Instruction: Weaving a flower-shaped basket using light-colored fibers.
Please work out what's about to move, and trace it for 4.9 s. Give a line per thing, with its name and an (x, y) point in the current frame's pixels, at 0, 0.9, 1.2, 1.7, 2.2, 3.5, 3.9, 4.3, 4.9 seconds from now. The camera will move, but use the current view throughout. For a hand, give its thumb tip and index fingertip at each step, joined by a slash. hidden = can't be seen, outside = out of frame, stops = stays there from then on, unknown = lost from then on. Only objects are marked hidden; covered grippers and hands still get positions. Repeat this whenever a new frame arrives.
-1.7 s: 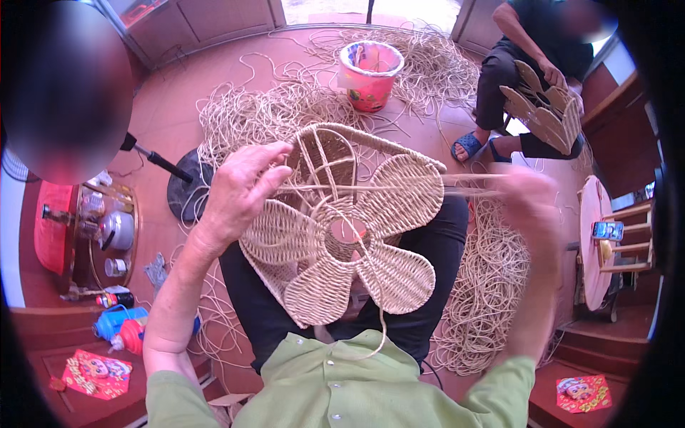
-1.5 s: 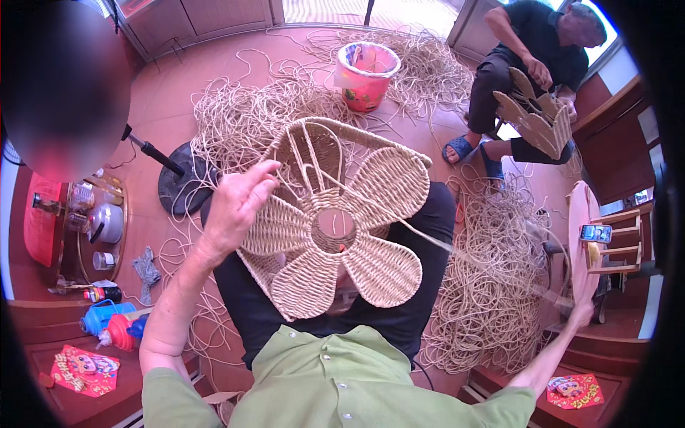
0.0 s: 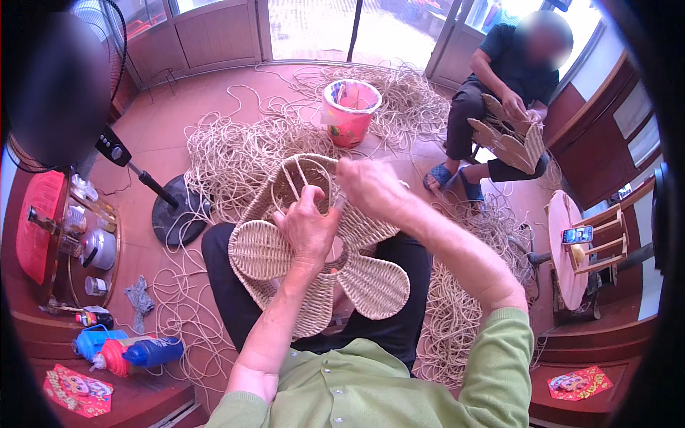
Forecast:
light fiber weaving cord: (338, 198) (350, 199) (340, 200) (497, 241) (381, 240) (351, 208) (356, 192) (335, 252) (405, 289)
left hand: (338, 204)/(323, 201) (356, 207)/(348, 192) (340, 207)/(334, 206) (346, 211)/(341, 208) (345, 221)/(340, 219) (337, 221)/(329, 224) (338, 212)/(331, 206) (324, 274)/(319, 266) (272, 244)/(268, 240)
right hand: (342, 178)/(350, 176) (348, 189)/(355, 184) (345, 201)/(354, 192) (645, 290)/(644, 269) (412, 251)/(417, 241) (366, 214)/(365, 210) (344, 216)/(351, 205) (328, 255)/(320, 246) (589, 303)/(589, 301)

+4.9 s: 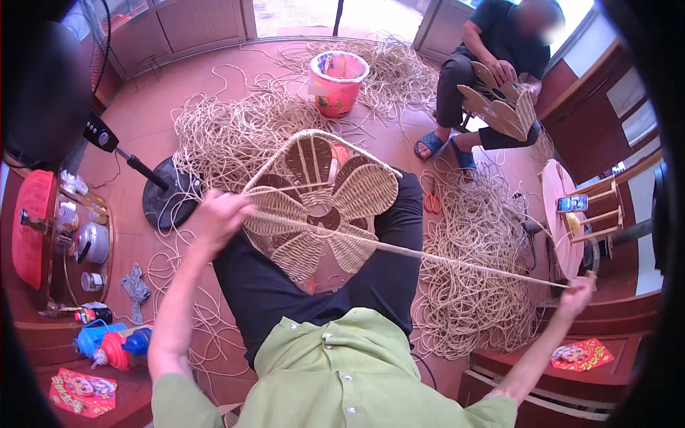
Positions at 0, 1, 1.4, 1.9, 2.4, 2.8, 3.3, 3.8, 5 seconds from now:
flower-pattern woven basket: (321, 208) (309, 206) (315, 204) (312, 206) stops
light fiber weaving cord: (401, 250) (292, 194) (234, 207) (247, 255) (264, 218) (258, 222) (249, 212) (263, 168) (267, 166)
left hand: (262, 213)/(258, 209) (288, 188)/(281, 148) (173, 236)/(163, 215) (195, 287)/(184, 264) (235, 247)/(239, 238) (225, 247)/(230, 243) (214, 230)/(213, 228) (244, 171)/(241, 174) (266, 180)/(264, 181)
right hand: (585, 267)/(585, 265) (308, 182)/(310, 182) (300, 201)/(295, 182) (220, 380)/(215, 377) (331, 201)/(325, 188) (317, 207)/(314, 187) (299, 204)/(299, 186) (276, 183)/(281, 175) (281, 180)/(280, 171)

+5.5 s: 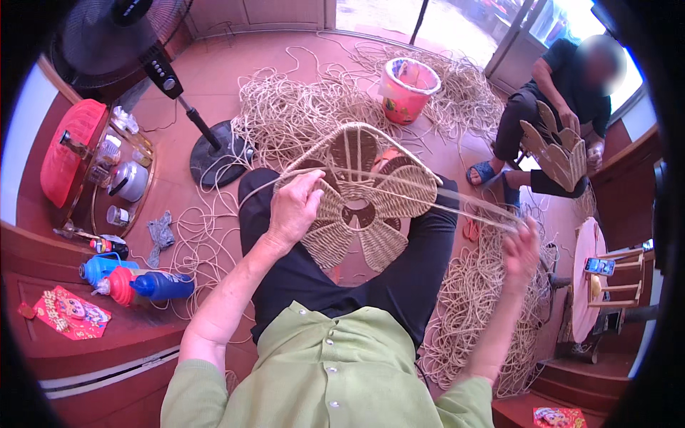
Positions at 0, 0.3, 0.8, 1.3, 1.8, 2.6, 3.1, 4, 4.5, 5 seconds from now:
light fiber weaving cord: (428, 195) (434, 227) (393, 202) (476, 191) (383, 155) (379, 153) (257, 188) (378, 214) (455, 249) (407, 202)
left hand: (318, 190)/(321, 174) (341, 188)/(344, 172) (347, 201)/(346, 187) (333, 175)/(333, 172) (336, 179)/(322, 149) (366, 125)/(366, 128) (181, 223)/(179, 221) (332, 179)/(333, 172) (356, 196)/(361, 184) (355, 188)/(357, 180)
right hand: (534, 224)/(529, 214) (547, 279)/(547, 281) (445, 225)/(448, 225) (574, 253)/(583, 241) (341, 172)/(341, 164) (343, 179)/(346, 179) (354, 180)/(357, 180) (408, 233)/(410, 229) (569, 271)/(563, 278) (463, 201)/(468, 176)

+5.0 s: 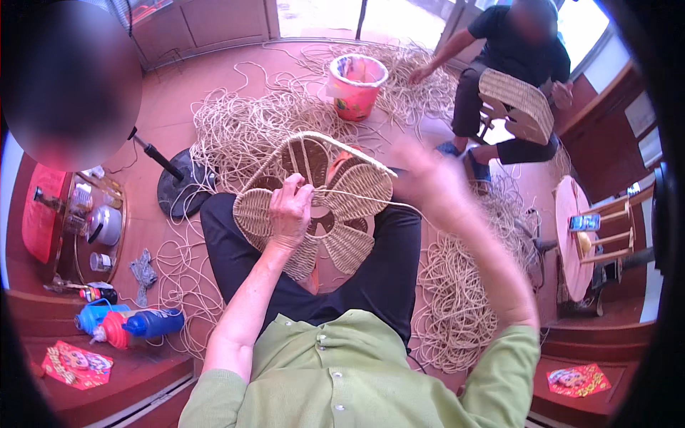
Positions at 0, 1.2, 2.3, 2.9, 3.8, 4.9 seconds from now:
flower-pattern woven basket: (315, 208) (317, 204) (324, 205) (328, 205) (330, 200) (326, 205)
light fiber weaving cord: (369, 199) (415, 226) (355, 169) (236, 207) (205, 262) (375, 154)
left hand: (315, 194)/(315, 187) (316, 194)/(311, 181) (340, 179)/(326, 161) (120, 236)/(127, 248) (91, 308)/(98, 319) (340, 177)/(334, 173)
right hand: (427, 188)/(428, 161) (538, 256)/(530, 253) (347, 168)/(348, 166) (328, 200)/(327, 185) (289, 201)/(286, 172) (419, 128)/(413, 126)

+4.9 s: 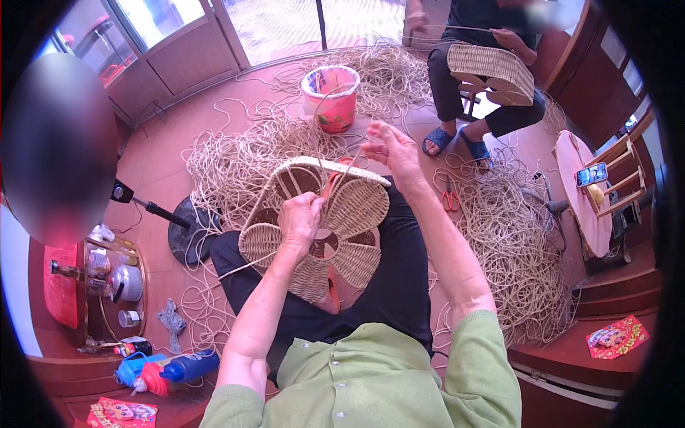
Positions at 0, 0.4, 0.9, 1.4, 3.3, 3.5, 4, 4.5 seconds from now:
light fiber weaving cord: (348, 169) (349, 177) (347, 150) (282, 237) (223, 288) (259, 191) (282, 197) (288, 207)
left hand: (321, 200)/(316, 197) (319, 198)/(312, 204) (310, 191)/(315, 199) (238, 245)/(239, 249) (109, 375)/(102, 366) (223, 307)/(221, 275) (283, 199)/(268, 179) (292, 206)/(265, 173)
right hand: (382, 131)/(377, 131) (335, 219)/(333, 207) (321, 215)/(316, 204) (339, 220)/(332, 212) (240, 284)/(237, 291) (300, 184)/(295, 183) (300, 209)/(303, 207) (304, 214)/(305, 210)

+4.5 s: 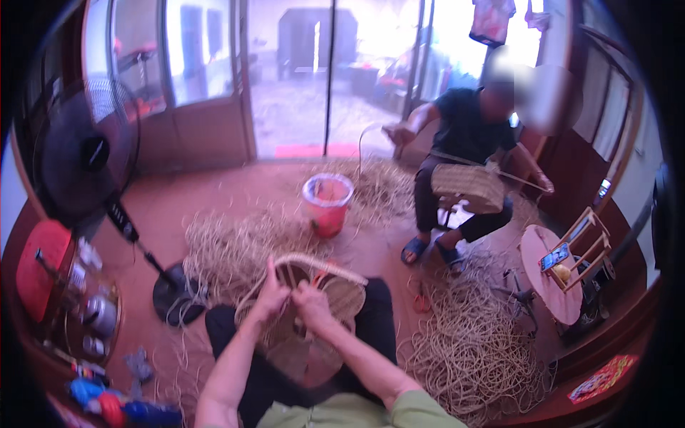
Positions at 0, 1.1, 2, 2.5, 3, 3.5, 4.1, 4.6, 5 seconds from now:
light fiber weaving cord: (284, 291) (205, 330) (267, 307) (254, 313) (281, 305) (280, 295) (280, 308) (392, 305) (339, 310)
left hand: (288, 291)/(269, 258) (111, 338)/(115, 345) (264, 321)/(262, 306) (236, 315)/(235, 315) (269, 274)/(268, 272) (268, 287)/(266, 285) (263, 295)/(264, 281) (280, 310)/(278, 299) (269, 315)/(262, 300)
right hand: (297, 300)/(299, 296) (321, 303)/(315, 291) (312, 310)/(304, 295) (288, 308)/(287, 300) (277, 291)/(279, 283) (273, 290)/(279, 279) (283, 294)/(286, 284) (482, 290)/(488, 291) (389, 314)/(389, 310)

